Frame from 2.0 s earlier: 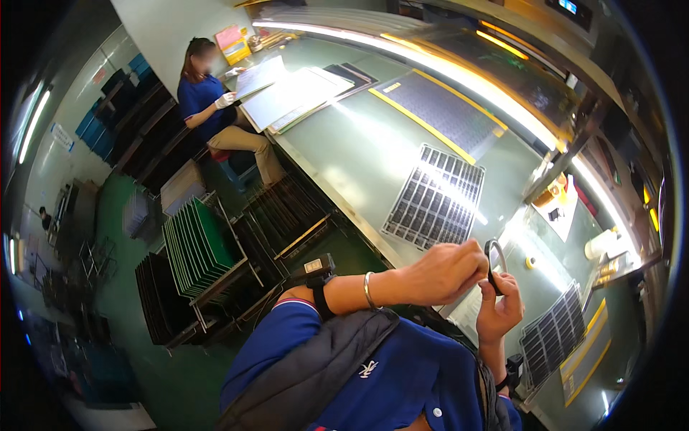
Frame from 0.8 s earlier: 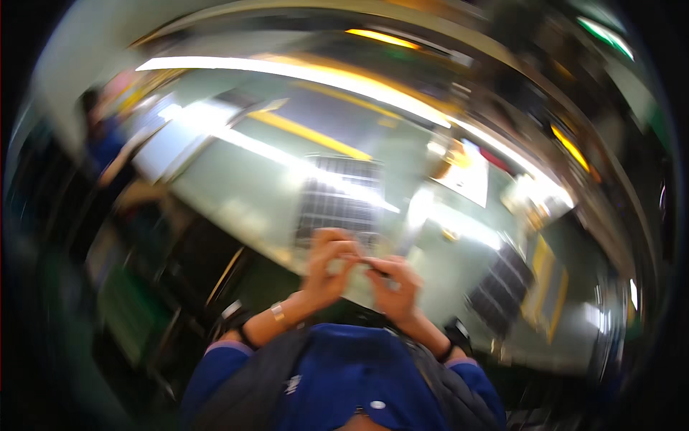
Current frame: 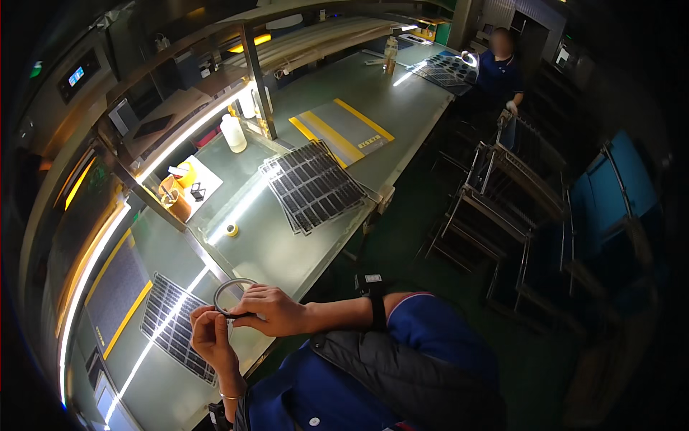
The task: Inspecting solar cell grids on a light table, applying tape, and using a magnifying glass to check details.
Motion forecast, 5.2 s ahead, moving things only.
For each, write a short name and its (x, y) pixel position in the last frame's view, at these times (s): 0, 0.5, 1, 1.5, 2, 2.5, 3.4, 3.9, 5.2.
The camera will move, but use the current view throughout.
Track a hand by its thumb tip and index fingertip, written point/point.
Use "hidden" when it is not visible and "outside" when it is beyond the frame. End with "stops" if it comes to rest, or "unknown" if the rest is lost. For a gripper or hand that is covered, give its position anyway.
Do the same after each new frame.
black tape roll: (237, 297) (218, 337) (245, 364) (234, 330) (239, 294) stops
left hand: (221, 316)/(218, 314) (211, 349)/(198, 346) (243, 372)/(239, 370) (223, 388)/(225, 388) (221, 393)/(219, 394) (222, 391)/(220, 393) (220, 394)/(218, 396) (220, 394)/(219, 396) (265, 326)/(234, 327)
right hand: (238, 326)/(234, 314) (226, 349)/(221, 341) (259, 376)/(247, 366) (241, 337)/(246, 332) (242, 300)/(242, 297) (243, 301)/(244, 300) (245, 306)/(247, 305) stops

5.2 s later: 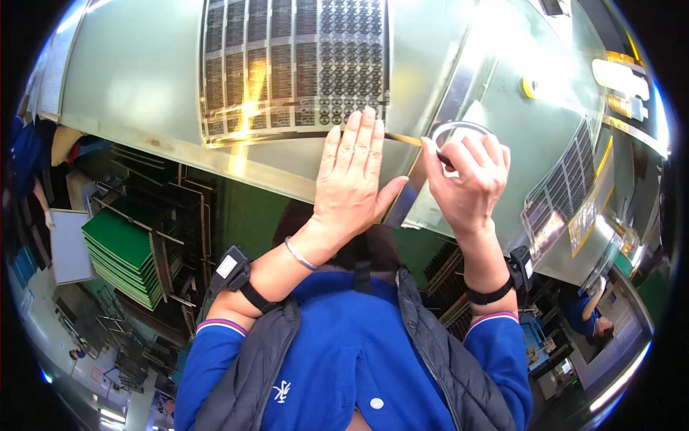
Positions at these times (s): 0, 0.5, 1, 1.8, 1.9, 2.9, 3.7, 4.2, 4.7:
black tape roll: (461, 145) (385, 130) (348, 120) (352, 110) (355, 110) (357, 103) (352, 98) (349, 97) (341, 100)
white pen-shaped craft knife: hidden hidden hidden hidden outside (419, 210) (387, 197) (385, 194) (408, 197)
left hand: (401, 180)/(378, 122) (367, 139)/(366, 125) (338, 137)/(334, 131) (343, 127)/(339, 124) (343, 128)/(339, 124) (348, 130)/(345, 127) (344, 133)/(341, 122) (345, 134)/(340, 127) (339, 137)/(335, 126)
right hand: (434, 145)/(447, 161) (463, 103)/(473, 87) outside unknown

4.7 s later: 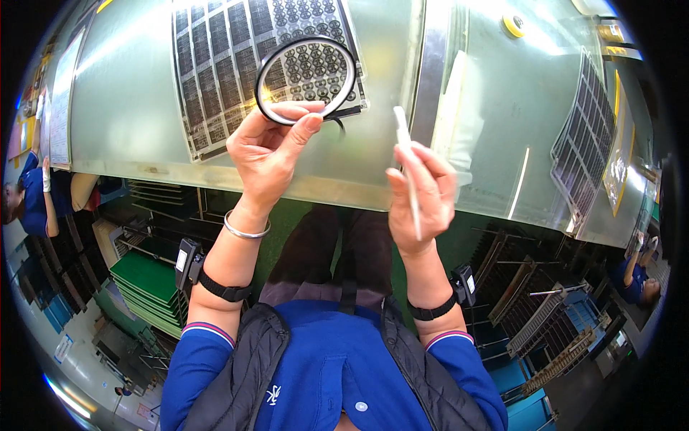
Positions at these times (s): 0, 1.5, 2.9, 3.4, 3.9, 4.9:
black tape roll: (306, 81) (471, 122) (54, 245) (167, 300) (160, 314) (155, 377)
white pen-shaped craft knife: (409, 171) (482, 9) stops
left hand: (313, 119)/(307, 109) (398, 95)/(393, 77) (41, 263)/(26, 150) (86, 262)/(82, 208) (88, 273)/(92, 242) (77, 311)/(59, 248)
right hand: (394, 168)/(404, 153) (482, 70)/(466, 86) (209, 349)/(184, 329) (272, 367)/(256, 358) (266, 367)/(248, 365) (266, 370)/(238, 378)

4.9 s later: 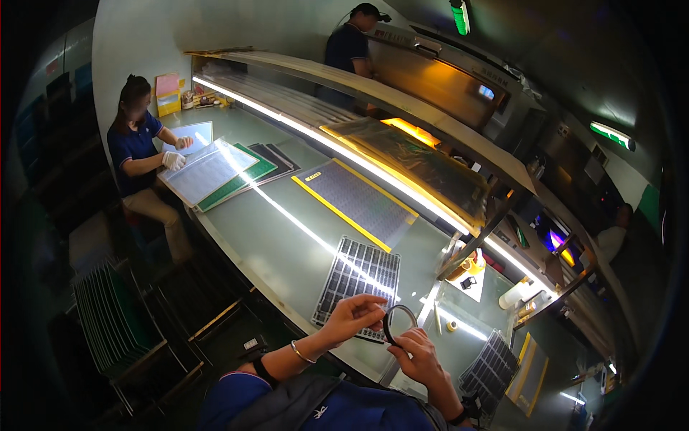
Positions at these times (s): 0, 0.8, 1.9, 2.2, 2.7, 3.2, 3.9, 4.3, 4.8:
black tape roll: (401, 325) (346, 330) (398, 339) (395, 347) (394, 340) (393, 337) (381, 329) (380, 350) (374, 348)
left hand: (379, 314)/(385, 308) (334, 321)/(336, 318) (391, 327)/(390, 327) (391, 328)/(391, 328) (388, 324)/(389, 323) (383, 329)/(382, 328) (353, 325)/(351, 319) (304, 381)/(310, 383) (300, 380)/(307, 382)
right hand: (389, 350)/(393, 341) (344, 353)/(340, 344) (388, 360)/(388, 351) (393, 364)/(405, 345) (393, 353)/(387, 348) (392, 346)/(390, 350) (376, 343)/(378, 341) (379, 358)/(379, 354) (372, 356)/(369, 355)

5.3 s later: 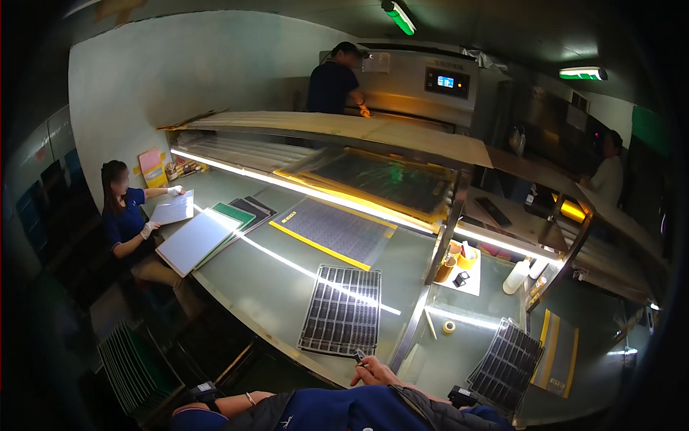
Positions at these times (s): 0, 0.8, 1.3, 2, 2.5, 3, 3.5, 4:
black tape roll: (362, 359) (362, 356) (369, 359) (378, 353) (354, 340) (381, 347) (413, 358) (405, 347)
left hand: (294, 394)/(303, 395) (285, 385)/(294, 386) (282, 380)/(292, 381) (202, 359)/(214, 355) (246, 364)/(258, 363) (293, 404)/(305, 409) (287, 401)/(299, 407) unknown
right hand: (359, 367)/(360, 365) (359, 366)/(361, 363) (358, 367)/(365, 361) (362, 364)/(373, 353) (338, 354)/(351, 340) (366, 353)/(377, 346) (399, 362)/(408, 357) (397, 352)/(402, 349)

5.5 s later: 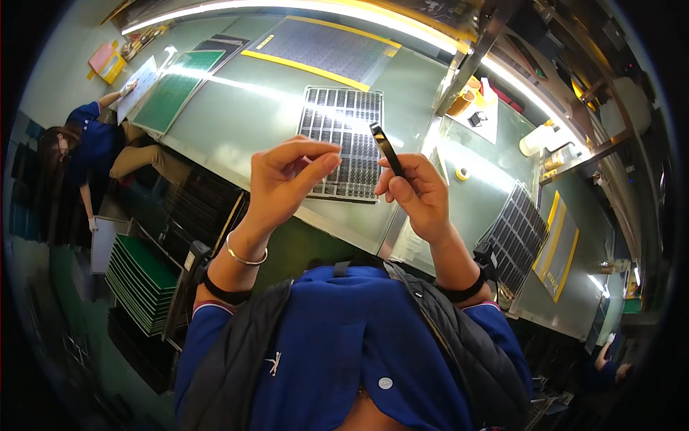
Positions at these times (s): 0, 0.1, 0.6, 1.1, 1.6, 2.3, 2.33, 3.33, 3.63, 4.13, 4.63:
black tape roll: (388, 151) (385, 160) (378, 185) (360, 176) (346, 173) (302, 186) (301, 187) (281, 205) (310, 191) (369, 207) (363, 212)
left hand: (336, 167)/(339, 147) (343, 163)/(346, 141) (356, 182)/(360, 160) (336, 183)/(339, 158) (325, 175)/(326, 150) (290, 188)/(292, 168) (290, 189)/(292, 169) (265, 202)/(266, 196) (303, 184)/(302, 180) (356, 201)/(359, 199) (348, 207)/(351, 207)
right hand: (394, 181)/(381, 161) (388, 193)/(379, 170) (365, 212)/(370, 196) (349, 210)/(353, 191) (347, 196)/(348, 180) (310, 208)/(312, 194) (309, 208)/(311, 195) (287, 229)/(286, 214) (321, 206)/(317, 198) (372, 221)/(369, 216) (358, 235)/(360, 223)

